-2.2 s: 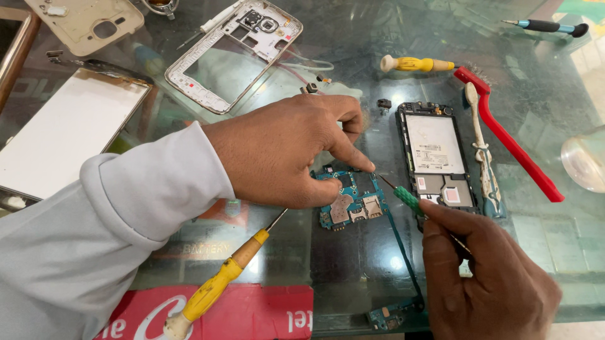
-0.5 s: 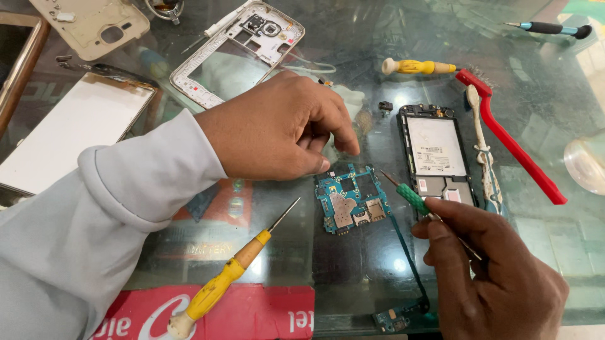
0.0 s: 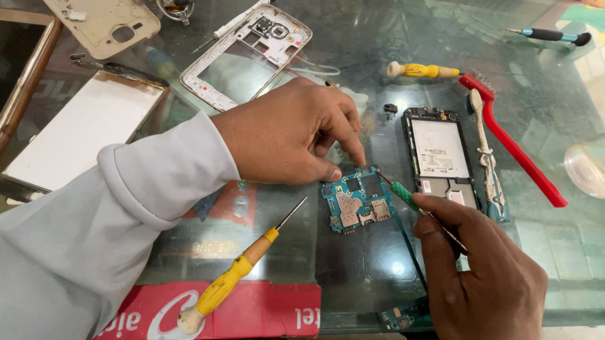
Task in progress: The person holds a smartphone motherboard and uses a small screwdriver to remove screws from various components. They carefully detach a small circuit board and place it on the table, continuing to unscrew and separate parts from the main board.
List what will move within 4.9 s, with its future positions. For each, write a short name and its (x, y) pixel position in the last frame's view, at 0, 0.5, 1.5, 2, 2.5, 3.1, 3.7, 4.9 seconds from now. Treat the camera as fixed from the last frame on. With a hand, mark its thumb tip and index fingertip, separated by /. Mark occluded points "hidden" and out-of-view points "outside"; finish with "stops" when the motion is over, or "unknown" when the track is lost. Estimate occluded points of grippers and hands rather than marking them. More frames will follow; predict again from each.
left hand: (333, 180)/(360, 167) (333, 180)/(357, 173) (330, 181)/(372, 175) stops
right hand: (427, 221)/(427, 198) (429, 220)/(431, 199) (421, 227)/(418, 204) (420, 227)/(419, 207) (421, 226)/(420, 207) (420, 223)/(418, 205) (422, 222)/(422, 204) (432, 220)/(430, 202)

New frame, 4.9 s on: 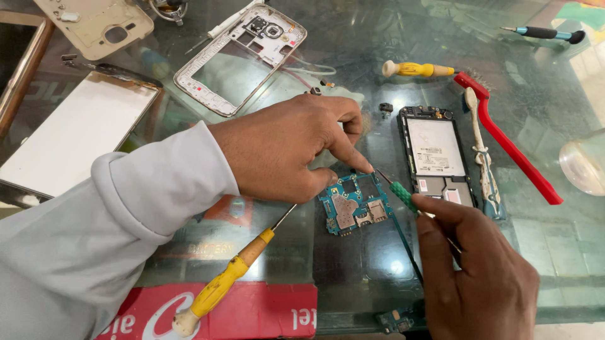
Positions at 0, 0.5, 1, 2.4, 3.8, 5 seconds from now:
green-grip precision screwdriver: (406, 197) (412, 199) (393, 204) (401, 205) (406, 234) (427, 232)
left hand: (324, 182)/(368, 173) (332, 174)/(360, 161) (336, 174)/(359, 162) (331, 205)/(362, 172) (337, 219)/(366, 188) (335, 219)/(366, 187)
right hand: (428, 219)/(426, 201) (437, 222)/(442, 203) (415, 225)/(415, 204) (441, 227)/(428, 205) (417, 238)/(427, 228) (442, 240)/(454, 236)

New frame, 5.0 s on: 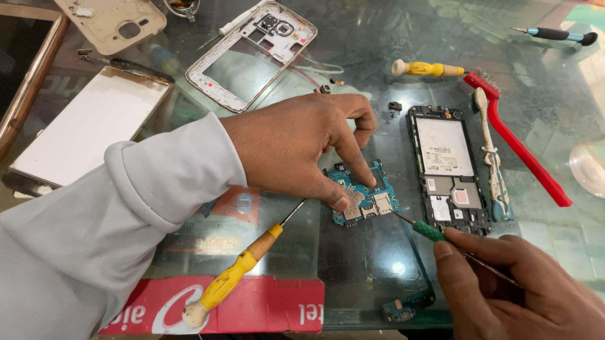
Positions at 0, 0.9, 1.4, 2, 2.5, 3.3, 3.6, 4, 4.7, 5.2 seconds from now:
green-grip precision screwdriver: (432, 233) (408, 226) (415, 232) (423, 239) (415, 236) (418, 234) (403, 235) (405, 240) stops
right hand: (448, 242)/(460, 238) (411, 242)/(423, 222) (420, 244)/(432, 233) (431, 247)/(442, 236) (422, 247)/(434, 236) (434, 240)/(445, 231) (413, 246)/(423, 228) (412, 250)/(425, 233) (410, 252)/(422, 237) (409, 254)/(420, 239)

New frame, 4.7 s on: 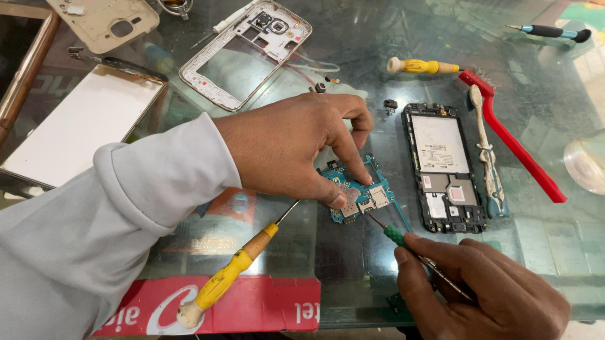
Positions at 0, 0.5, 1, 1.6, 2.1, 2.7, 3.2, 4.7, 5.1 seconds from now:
green-grip precision screwdriver: (398, 238) (399, 238) (397, 239) (401, 238) (401, 237) (394, 244) (383, 248) (384, 247) (388, 247)
right hand: (407, 250)/(418, 235) (405, 252)/(417, 237) (402, 252)/(413, 239) (407, 250)/(419, 237) (407, 248)/(419, 238) (401, 255)/(414, 238) (387, 264)/(395, 245) (382, 259)/(397, 229) (387, 260)/(397, 232)

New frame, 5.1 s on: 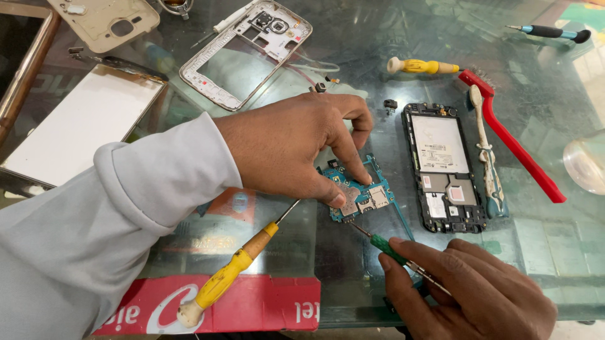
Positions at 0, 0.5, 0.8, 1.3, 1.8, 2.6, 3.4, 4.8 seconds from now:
green-grip precision screwdriver: (388, 248) (386, 248) (386, 248) (384, 248) (384, 246) (387, 248) (537, 234) (448, 274)
blue phone motherboard: (359, 191) (359, 191) (359, 190) (359, 190) (359, 190) (359, 191) (354, 183) (315, 124)
left hand: (338, 216)/(367, 187) (338, 215)/(367, 186) (338, 216)/(367, 186) (339, 216)/(367, 187) (337, 216)/(364, 186) (338, 216)/(367, 186) (334, 204)/(361, 177) (364, 239)/(388, 213)
right hand: (387, 261)/(397, 233) (385, 263)/(393, 238) (383, 262)/(393, 237) (383, 263)/(395, 236) (382, 264)/(394, 237) (387, 262)/(398, 237) (539, 264)/(547, 256) (446, 277)/(461, 261)

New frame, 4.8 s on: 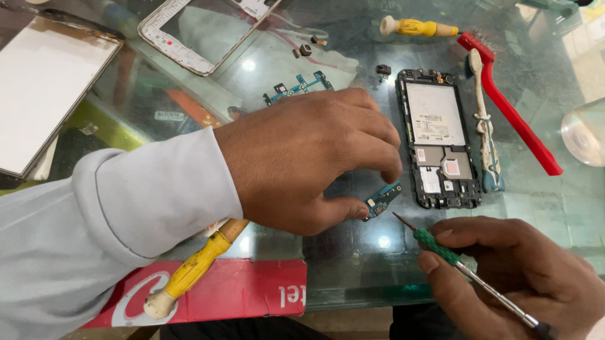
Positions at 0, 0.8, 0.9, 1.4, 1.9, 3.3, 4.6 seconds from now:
green-grip precision screwdriver: (440, 249) (413, 245) (411, 247) (405, 254) (404, 252) (408, 238) (416, 189)
blue phone motherboard: (302, 93) (301, 93) (302, 92) (303, 92) (305, 91) (304, 89) (273, 89)
left hand: (356, 216)/(381, 188) (358, 217)/(386, 197) (357, 216)/(383, 196) (356, 221)/(386, 198) (358, 221)/(387, 200) (357, 218)/(388, 196) (372, 190)/(382, 164)
right hand: (438, 253)/(453, 236) (413, 257)/(425, 244) (414, 261)/(426, 248) (409, 263)/(420, 258) (402, 264)/(418, 257) (400, 248)/(414, 249) (422, 208)/(424, 177)

